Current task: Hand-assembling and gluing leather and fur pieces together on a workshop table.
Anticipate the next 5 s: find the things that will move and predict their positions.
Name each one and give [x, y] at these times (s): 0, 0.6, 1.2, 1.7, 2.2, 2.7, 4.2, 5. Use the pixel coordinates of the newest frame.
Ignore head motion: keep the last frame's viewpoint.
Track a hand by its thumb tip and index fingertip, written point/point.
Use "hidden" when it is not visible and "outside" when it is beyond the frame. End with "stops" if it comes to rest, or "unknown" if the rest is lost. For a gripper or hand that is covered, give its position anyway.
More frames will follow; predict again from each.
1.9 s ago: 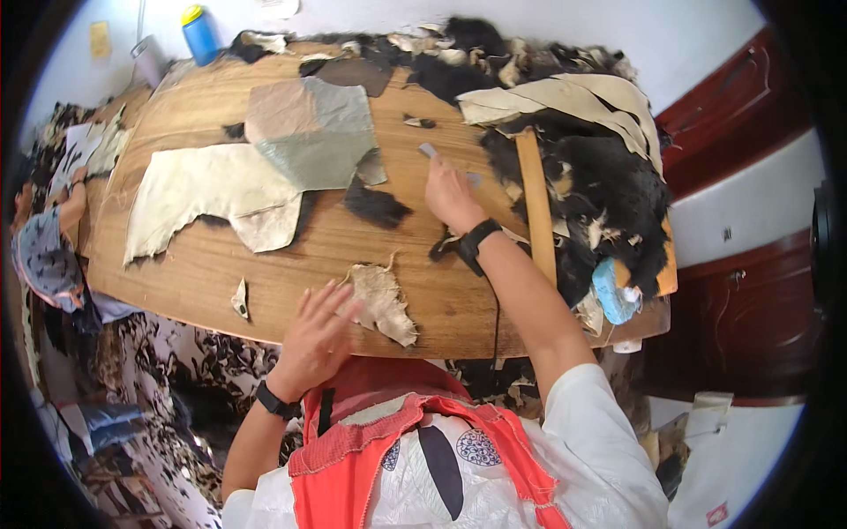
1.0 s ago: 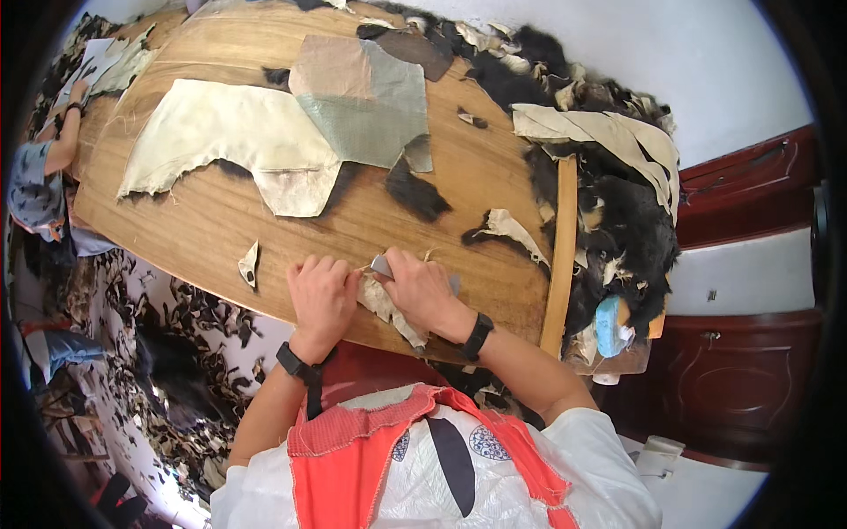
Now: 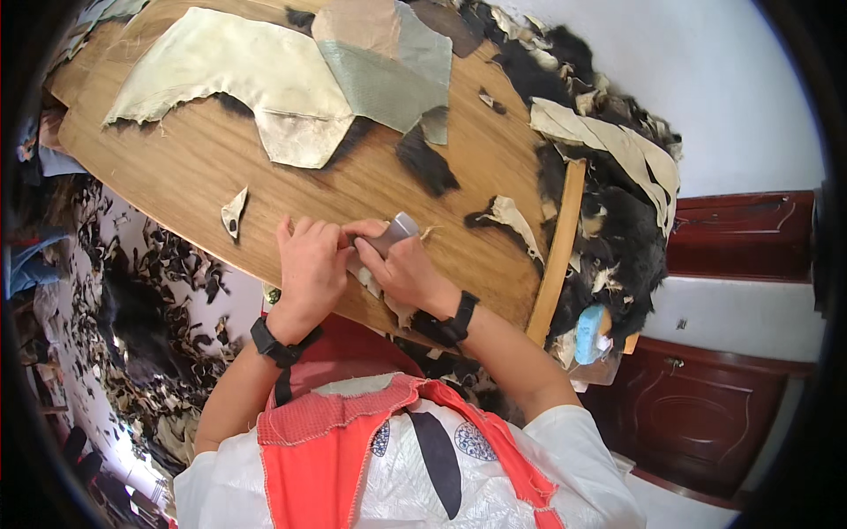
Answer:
flat metal skiving knife: [388, 238] [410, 290] [443, 271] [471, 247] [476, 253] stops
beige hide patch with black fur backing: [377, 278] [390, 254] [401, 259] [408, 256] [300, 235] [293, 204] [310, 207] [292, 197]
left hand: [345, 251]/[341, 249] [382, 324]/[376, 320] [197, 223]/[178, 207] [383, 263]/[378, 257] [264, 233]/[268, 226] [268, 190]/[254, 193] [282, 259]/[304, 191] [266, 239]/[275, 173]
right hand: [355, 247]/[351, 233] [388, 296]/[380, 279] [426, 287]/[415, 272] [427, 259]/[437, 231] [342, 276]/[335, 267] [321, 195]/[335, 205] [355, 202]/[355, 208] [589, 349]/[588, 349]

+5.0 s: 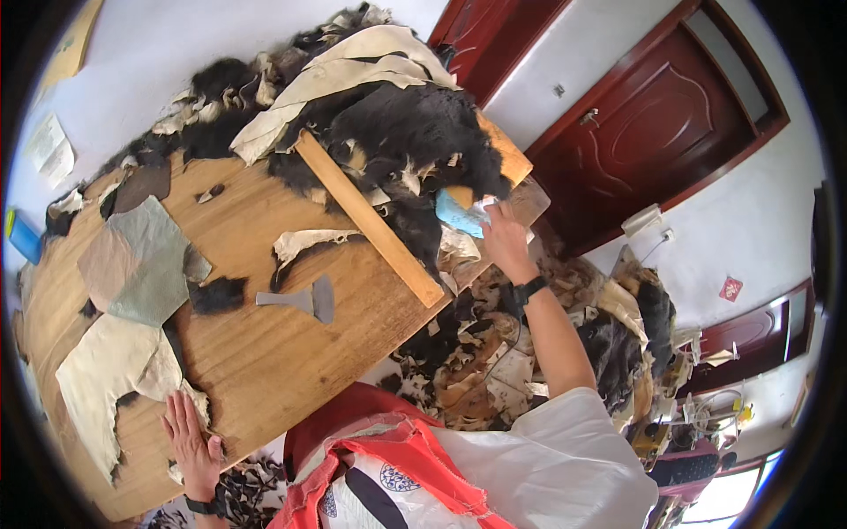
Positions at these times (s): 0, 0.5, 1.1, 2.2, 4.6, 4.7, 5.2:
sewing needle with pale thread: [487, 206] [489, 205] [191, 378] [205, 376] [191, 378] [191, 378] [185, 382]
left hand: [220, 435]/[183, 397] [230, 430]/[192, 393] [196, 393]/[183, 380] [202, 396]/[187, 382] [193, 384]/[189, 381] stops
right hand: [486, 220]/[487, 220] [494, 207]/[495, 209] [194, 376]/[189, 357] [208, 386]/[203, 371] [193, 380]/[182, 359] [193, 380]/[180, 358] [196, 381]/[184, 375]

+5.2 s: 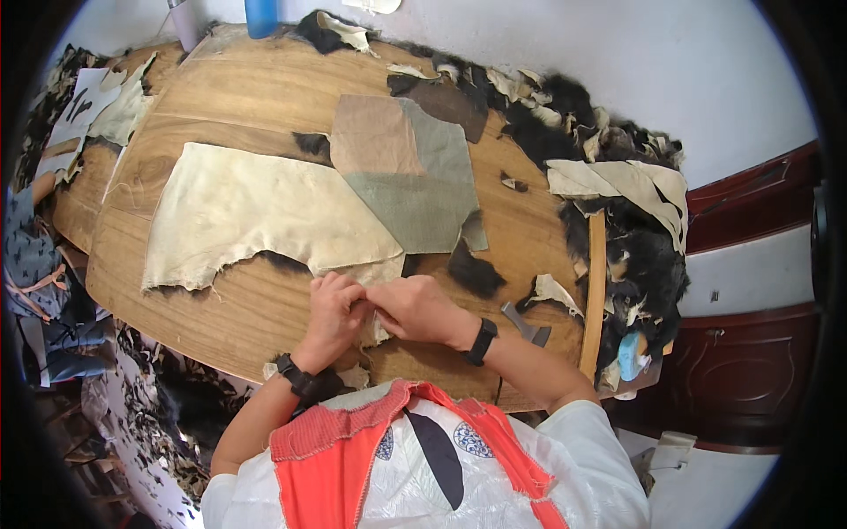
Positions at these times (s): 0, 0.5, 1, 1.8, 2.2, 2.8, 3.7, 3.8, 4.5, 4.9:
beige hide patch with black fur backing: [375, 328] [372, 325] [367, 321] [371, 326] [366, 328] [375, 332] [362, 328] [363, 328] [357, 330] [371, 330]
sewing needle with pale thread: [371, 305] [386, 353] [517, 340] [378, 363] [385, 314] [376, 312] [372, 334] [376, 356] [465, 337] [381, 307]
left hand: [368, 303]/[367, 299] [368, 308]/[369, 304] [364, 305]/[364, 299] [365, 310]/[367, 305] [371, 290]/[360, 292] [372, 329]/[377, 322] [364, 297]/[368, 292] [364, 300]/[369, 295] [350, 307]/[361, 307] [349, 332]/[357, 302]
right hand: [383, 315]/[379, 301] [392, 394]/[395, 388] [529, 340]/[533, 337] [383, 399]/[386, 397] [390, 327]/[394, 333] [389, 309]/[386, 317] [380, 353]/[388, 353] [382, 389]/[392, 386] [463, 336]/[464, 339] [381, 319]/[390, 314]

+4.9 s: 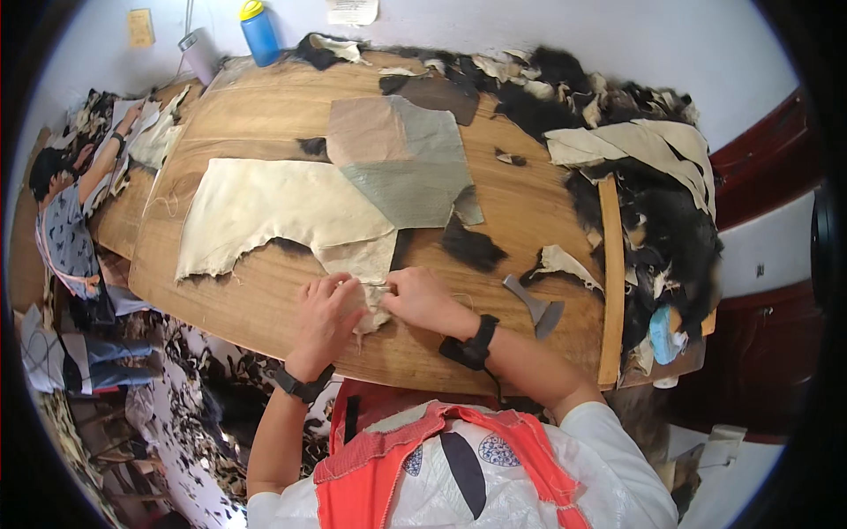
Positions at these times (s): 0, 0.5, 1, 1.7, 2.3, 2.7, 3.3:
sewing needle with pale thread: [383, 287] [353, 287] [358, 285] [358, 278] [351, 280] [341, 285] [397, 276]
left hand: [351, 310]/[355, 281] [341, 299]/[340, 283] [347, 286]/[349, 280] [352, 292]/[352, 286] stops
right hand: [381, 298]/[393, 294] [360, 294]/[364, 276] [362, 290]/[367, 281] [366, 271]/[360, 268] [358, 292]/[355, 273] [354, 301]/[349, 296] [414, 264]/[421, 261]

